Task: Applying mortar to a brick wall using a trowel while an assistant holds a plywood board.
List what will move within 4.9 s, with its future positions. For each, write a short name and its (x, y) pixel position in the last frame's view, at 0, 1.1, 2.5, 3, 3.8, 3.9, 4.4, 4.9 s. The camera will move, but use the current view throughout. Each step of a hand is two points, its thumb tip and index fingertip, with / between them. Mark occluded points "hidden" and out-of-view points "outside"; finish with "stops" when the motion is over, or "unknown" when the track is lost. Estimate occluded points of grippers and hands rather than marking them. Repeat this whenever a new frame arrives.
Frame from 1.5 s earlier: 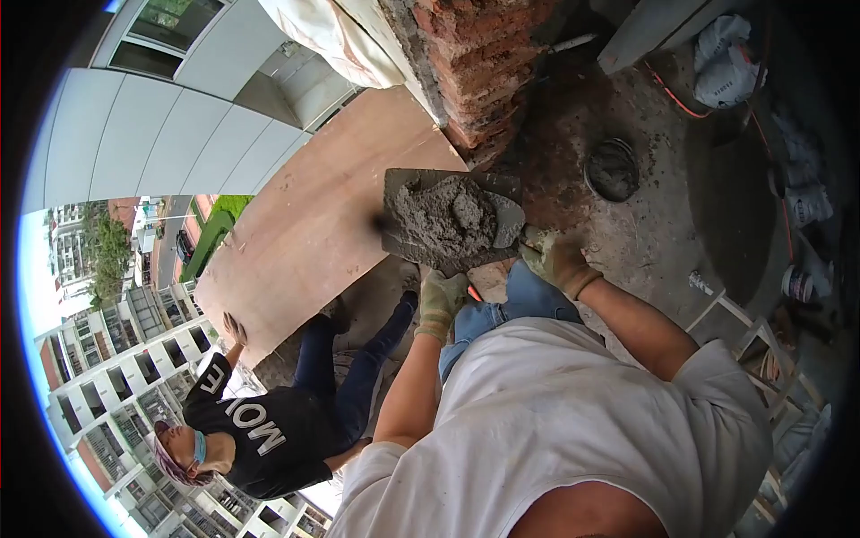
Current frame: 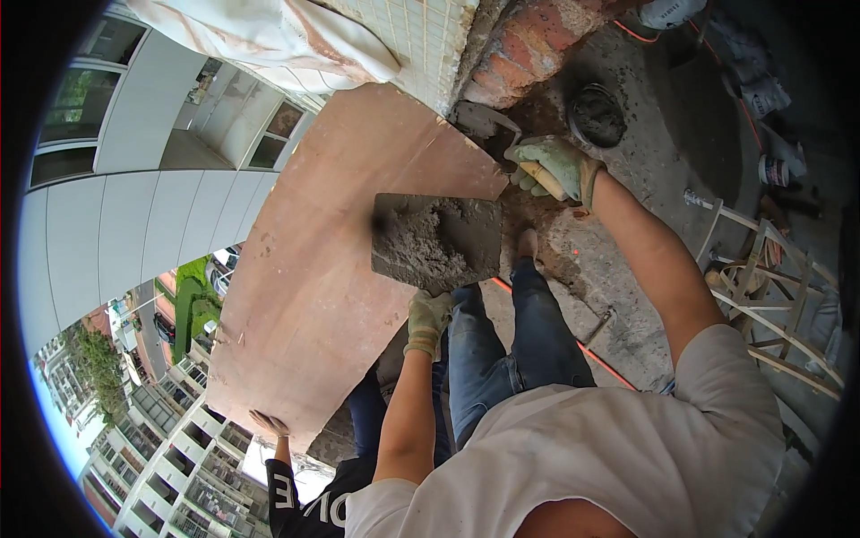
steel trowel with wooden handle: (497, 132) (532, 193) (495, 123) (480, 154) (477, 133) (479, 131) (518, 175) (503, 209)
rectangular mortar hawk board: (435, 241) (490, 202) (460, 214) (455, 241) (448, 245) (450, 244) (450, 209) (469, 205)
left hand: (449, 292)/(446, 291) (511, 255)/(507, 258) (471, 267)/(469, 273) (465, 292)/(466, 289) (464, 293)/(465, 294) (464, 293)/(465, 293) (472, 261)/(473, 262) (486, 259)/(483, 264)
right hand: (518, 150)/(512, 159) (563, 222)/(562, 212) (511, 140)/(519, 151) (494, 188)/(492, 188) (481, 155)/(483, 164) (487, 158)/(489, 164) (546, 206)/(537, 206) (530, 242)/(533, 243)

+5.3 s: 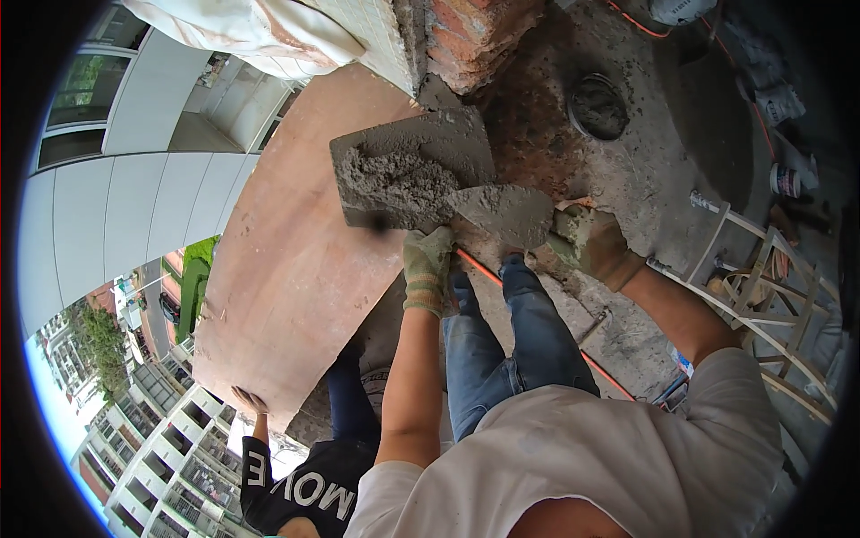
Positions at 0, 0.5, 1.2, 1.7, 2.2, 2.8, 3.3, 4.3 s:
steel trowel with wooden handle: (513, 217) (492, 213) (466, 120) (459, 129) (462, 126) (487, 102) (510, 94) (487, 208)
rectangular mortar hawk board: (411, 169) (429, 201) (410, 222) (411, 222) (420, 224) (419, 234) (445, 214) (463, 214)
left hand: (447, 231)/(446, 237) (459, 255)/(459, 261) (440, 267)/(441, 273) (438, 270)/(440, 274) (445, 273)/(443, 281) (453, 279)/(450, 282) (480, 260)/(477, 271) (470, 274)/(473, 265)
right hand: (545, 242)/(545, 222) (510, 239)/(515, 224) (483, 156)/(486, 163) (466, 161)/(470, 169) (477, 155)/(484, 164) (529, 104)/(546, 100) (555, 109)/(569, 106) (515, 229)/(529, 212)

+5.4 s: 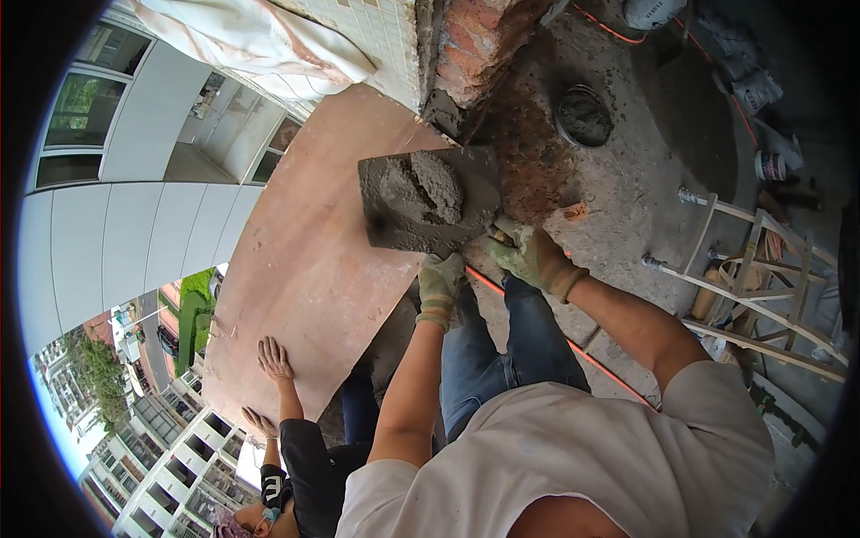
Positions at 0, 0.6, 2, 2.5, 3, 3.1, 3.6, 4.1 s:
steel trowel with wooden handle: (468, 206) (445, 102) (486, 179) (494, 178) (488, 105) (492, 118) (463, 131) (446, 164)
rectangular mortar hawk board: (430, 200) (426, 222) (429, 185) (467, 249) (448, 236) (447, 238) (430, 224) (429, 191)
left hand: (458, 254)/(456, 261) (453, 270)/(454, 268) (464, 239)/(462, 242) (465, 302)/(463, 303) (471, 278)/(471, 284) (472, 279)/(472, 283) (457, 266)/(455, 272) (441, 242)/(437, 246)
right hand: (491, 247)/(493, 235) (476, 97)/(481, 112) (512, 228)/(508, 216) (519, 196)/(520, 186) (536, 117)/(541, 115) (535, 138)/(539, 136) (479, 160)/(485, 164) (455, 206)/(459, 212)

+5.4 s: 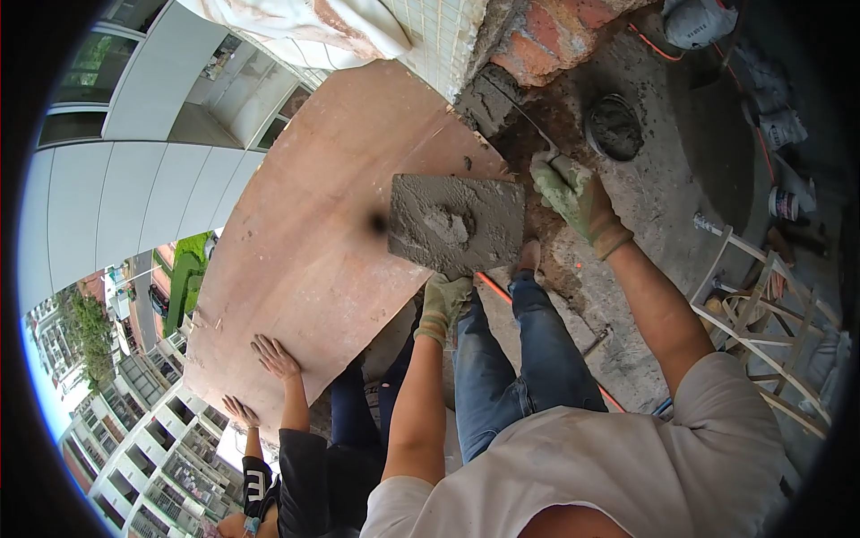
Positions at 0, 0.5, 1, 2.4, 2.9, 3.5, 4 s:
steel trowel with wooden handle: (521, 116) (492, 144) (524, 125) (552, 202) (575, 187) (506, 131) (500, 160)
rectangular mortar hawk board: (457, 223) (443, 243) (459, 228) (544, 217) (533, 202) (498, 266) (477, 263)
left hand: (471, 277)/(470, 283) (460, 296)/(460, 297) (477, 283)/(476, 287) (551, 274)/(549, 274) (536, 263)/(531, 268) (517, 310)/(516, 305) (499, 305)/(498, 309)
right hand: (540, 170)/(536, 167) (500, 175)/(509, 186) (539, 171)/(539, 169) (586, 232)/(591, 225) (602, 206)/(601, 193) (543, 137)/(542, 132) (507, 191)/(513, 191)

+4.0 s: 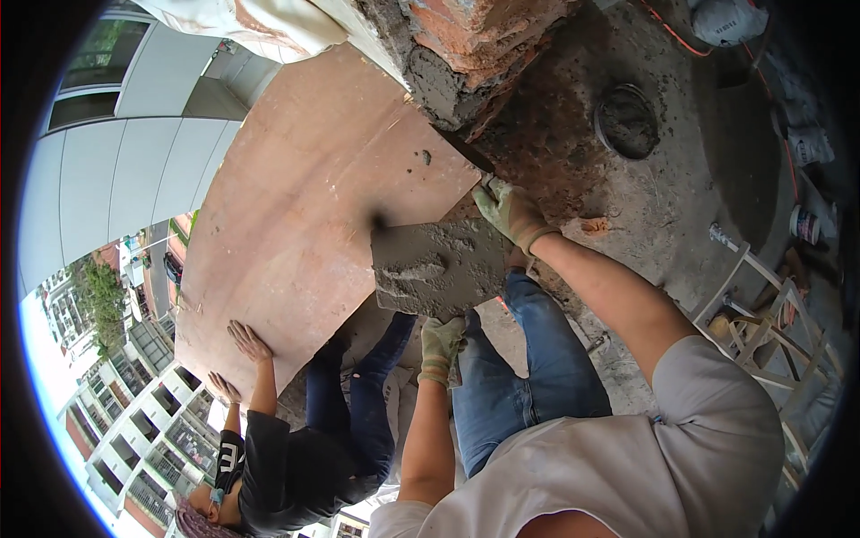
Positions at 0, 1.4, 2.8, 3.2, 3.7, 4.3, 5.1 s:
steel trowel with wooden handle: (470, 156) (479, 189) (616, 132) (616, 147) (620, 139) (618, 174) (636, 265)
rectangular mortar hawk board: (441, 268) (443, 232) (546, 203) (557, 176) (559, 167) (597, 166) (540, 229)
left hand: (461, 315)/(460, 319) (396, 297)/(391, 295) (545, 237)/(544, 239) (541, 198)/(539, 199) (538, 185)/(533, 185) (554, 177)/(550, 176) (540, 298)/(539, 300)
right hand: (475, 192)/(486, 191) (497, 217)/(503, 194) (621, 150)/(628, 154) (605, 153)/(604, 153) (630, 163)/(630, 164) (604, 191)/(604, 182) (623, 331)/(635, 318)

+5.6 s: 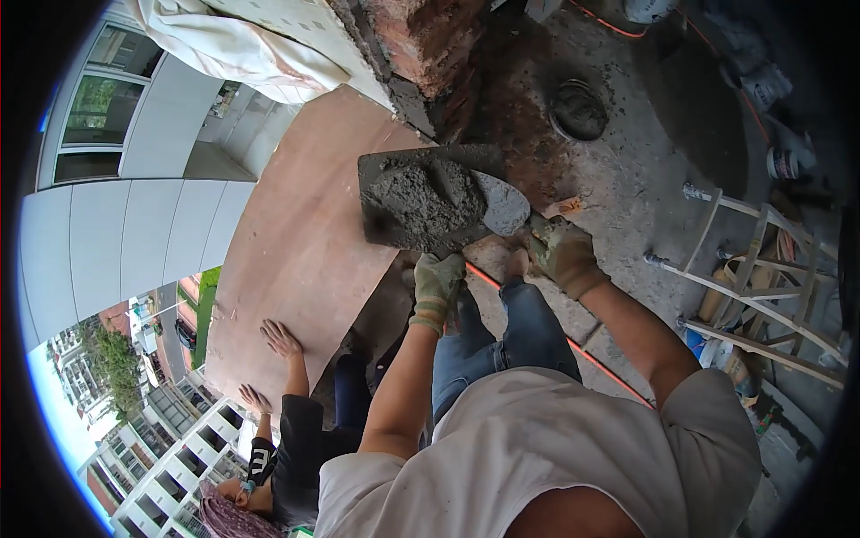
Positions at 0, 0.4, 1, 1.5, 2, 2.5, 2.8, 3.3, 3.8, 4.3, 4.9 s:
steel trowel with wooden handle: (503, 206) (449, 204) (419, 74) (432, 73) (407, 88) (415, 113) (404, 97) (456, 162) (504, 140) (471, 140) (472, 77)
rectangular mortar hawk board: (430, 198) (413, 211) (389, 202) (390, 215) (392, 208) (407, 193) (404, 186) (445, 189) (460, 159) (474, 228) (467, 172)
left hand: (459, 255)/(459, 257) (433, 257)/(431, 262) (411, 250)/(410, 253) (410, 262)/(410, 266) (411, 254)/(411, 257) (419, 241)/(420, 243) (419, 235)/(421, 238) (442, 249)/(436, 250) (474, 222)/(474, 225) (493, 265)/(497, 266) (489, 215)/(489, 218)
right hand: (533, 238)/(536, 221) (476, 241)/(478, 218) (447, 82)/(458, 91) (458, 134)/(459, 132) (433, 121)/(435, 118) (431, 143)/(432, 146) (433, 153)/(427, 135) (497, 179)/(500, 163) (556, 154)/(555, 138) (479, 138)/(472, 128) (512, 88)/(508, 88)

